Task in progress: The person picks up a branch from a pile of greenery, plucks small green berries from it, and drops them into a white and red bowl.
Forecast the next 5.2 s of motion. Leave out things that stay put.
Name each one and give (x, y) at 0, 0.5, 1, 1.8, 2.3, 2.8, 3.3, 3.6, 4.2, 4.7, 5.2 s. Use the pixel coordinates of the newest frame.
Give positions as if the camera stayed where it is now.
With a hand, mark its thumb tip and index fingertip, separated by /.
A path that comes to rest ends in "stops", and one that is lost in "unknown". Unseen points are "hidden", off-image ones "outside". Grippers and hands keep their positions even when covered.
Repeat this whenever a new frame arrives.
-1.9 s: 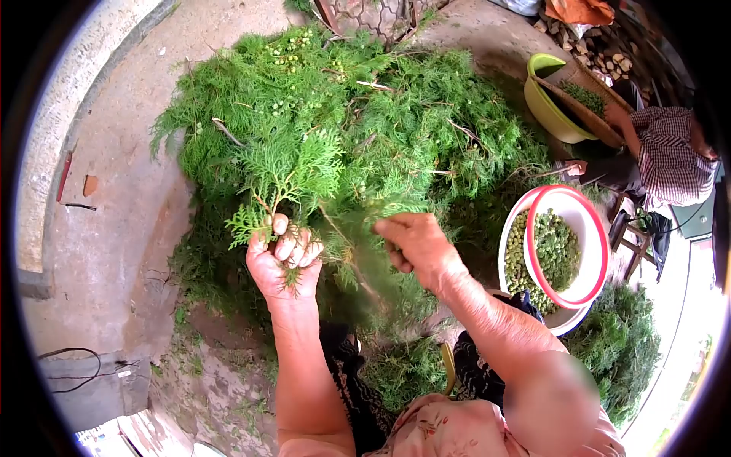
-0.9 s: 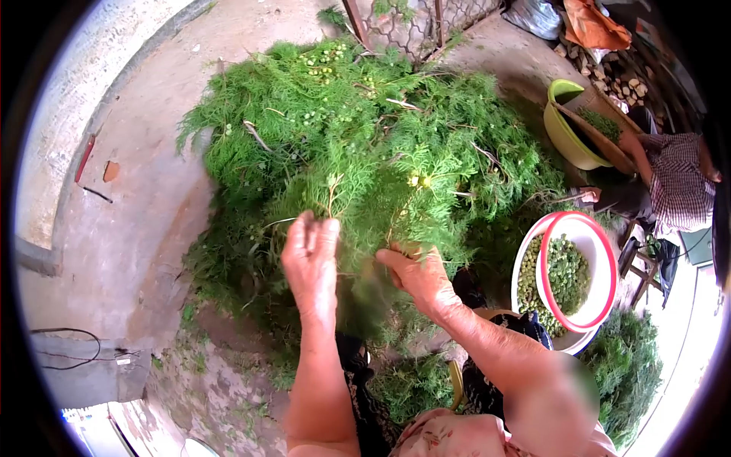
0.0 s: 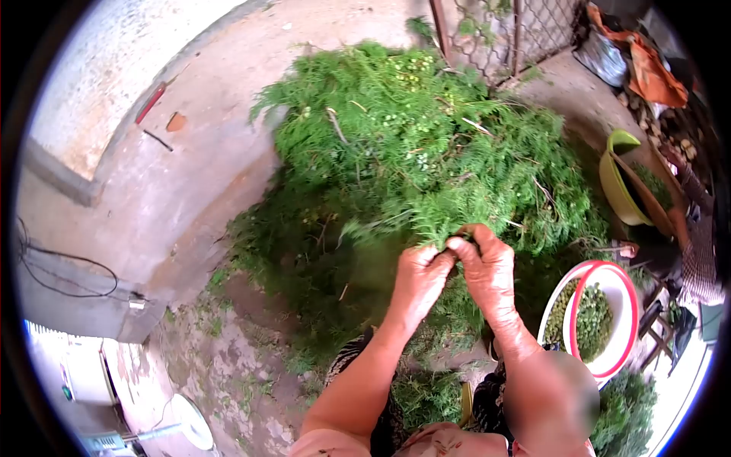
green cypress branch: (420, 238) (408, 221) (403, 222) (453, 236) (449, 243) (458, 260) (464, 282) (461, 279) (455, 293) (450, 299) (448, 279)
handful of small green berries: hidden (474, 260) (451, 294) hidden hidden hidden hidden (482, 240) hidden hidden (519, 231)
left hand: (449, 254)/(455, 253) (423, 231)/(423, 235) (373, 223)/(389, 218) (427, 235)/(420, 226) (437, 246)/(435, 236) (437, 248)/(436, 237) (461, 261)/(460, 255) (456, 260)/(457, 253) (453, 261)/(452, 267) (452, 258)/(452, 268) (431, 240)/(434, 236)
right hand: (450, 241)/(459, 232) (474, 232)/(469, 242) (444, 264)/(438, 272) (434, 283)/(436, 266) (435, 284)/(438, 267) (474, 235)/(481, 217) (456, 249)/(459, 234) (492, 223)/(478, 230) (479, 245)/(464, 228) (462, 248)/(461, 254) (534, 211)/(521, 210)

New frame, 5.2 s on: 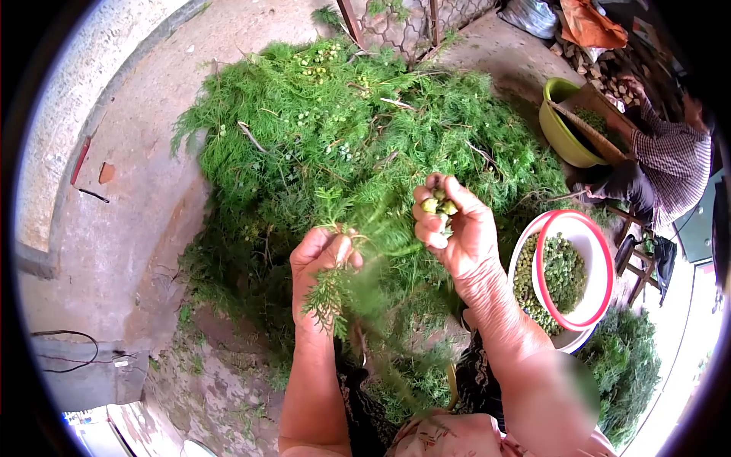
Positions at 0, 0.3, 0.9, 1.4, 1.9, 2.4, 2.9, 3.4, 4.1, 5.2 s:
green cypress branch: (371, 274) (372, 249) (348, 269) (312, 255) (322, 257) (351, 229) (370, 218) (366, 223) (381, 218) (405, 214)
handful of small green berries: (439, 206) (450, 207) (429, 228) (410, 250) hidden hidden hidden hidden hidden (418, 253)
left hand: (343, 237)/(346, 233) (330, 234)/(331, 229) (291, 259)/(283, 227) (294, 268)/(281, 248) (298, 276)/(294, 252) (233, 236)/(239, 231) (357, 242)/(349, 236) (352, 241)/(353, 234) (383, 249)/(382, 244) (386, 243)/(384, 247)
right hand: (451, 180)/(436, 182) (459, 181)/(446, 179) (423, 193)/(414, 205) (396, 222)/(392, 224) (353, 279)/(346, 266) (371, 253)/(375, 254) (367, 257)/(370, 252) (372, 236)/(376, 210) (373, 232)/(384, 222) (418, 216)/(415, 225)

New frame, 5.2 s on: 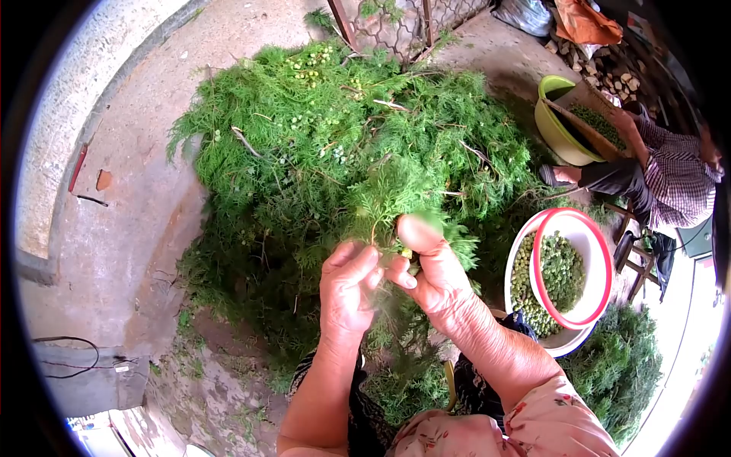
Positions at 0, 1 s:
green cypress branch: (394, 217) (386, 240)
right hand: (407, 218)/(405, 228) (368, 260)/(369, 217)

